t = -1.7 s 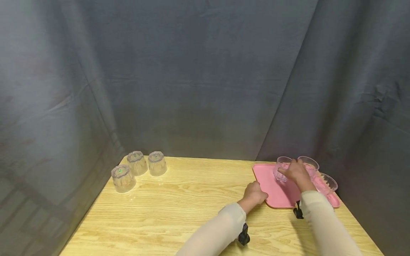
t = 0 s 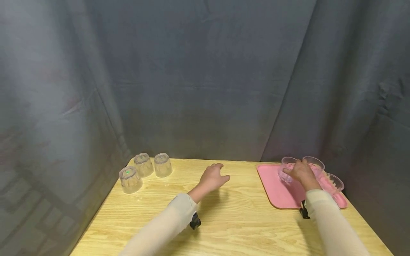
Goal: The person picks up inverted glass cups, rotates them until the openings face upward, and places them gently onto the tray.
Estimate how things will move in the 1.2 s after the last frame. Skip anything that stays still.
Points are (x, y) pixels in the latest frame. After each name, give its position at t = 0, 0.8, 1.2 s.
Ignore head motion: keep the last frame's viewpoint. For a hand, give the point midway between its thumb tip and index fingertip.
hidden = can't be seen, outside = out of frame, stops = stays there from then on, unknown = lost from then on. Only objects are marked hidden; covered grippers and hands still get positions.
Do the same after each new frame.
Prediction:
left hand: (229, 172) (199, 166) (189, 163)

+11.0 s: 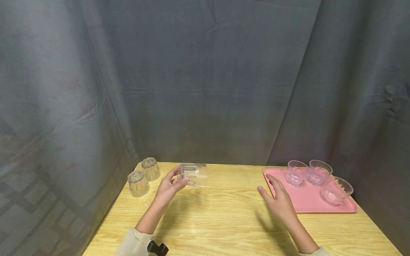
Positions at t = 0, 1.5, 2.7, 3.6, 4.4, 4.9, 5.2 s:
clear faceted glass cup: (193, 175) (216, 180) (229, 185) (238, 186) (246, 186) (250, 185) (253, 185)
left hand: (184, 174) (207, 180) (220, 184) (229, 185) (238, 185) (242, 185) (245, 185)
right hand: (267, 182) (248, 188) (246, 188) (251, 187) (258, 187) (264, 186) (266, 186)

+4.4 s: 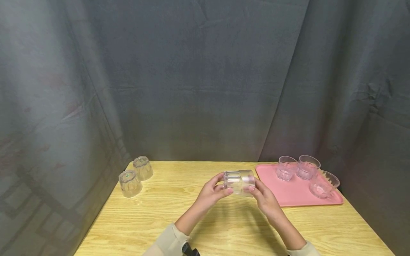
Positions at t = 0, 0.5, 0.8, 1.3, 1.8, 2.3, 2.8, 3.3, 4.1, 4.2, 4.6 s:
clear faceted glass cup: (240, 182) (243, 181) (246, 181) (251, 182) (257, 183) (261, 183) (265, 183) (268, 182) (272, 182) (273, 182) (277, 182)
left hand: (231, 182) (235, 182) (238, 182) (244, 181) (249, 183) (254, 185) (259, 184) (262, 185) (268, 185) (269, 185) (272, 186)
right hand: (251, 183) (256, 182) (259, 181) (264, 182) (271, 182) (276, 183) (281, 183) (285, 183) (289, 182) (290, 182) (294, 182)

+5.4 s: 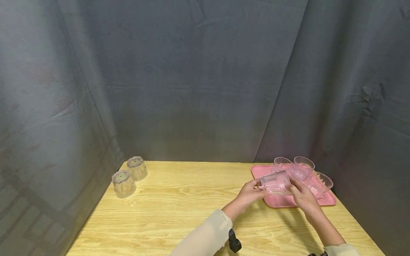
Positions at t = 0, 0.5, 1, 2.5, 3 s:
clear faceted glass cup: (276, 183) (279, 183) (280, 184) (287, 182) (288, 182)
right hand: (293, 183) (295, 182) (298, 182) (302, 180) (302, 179)

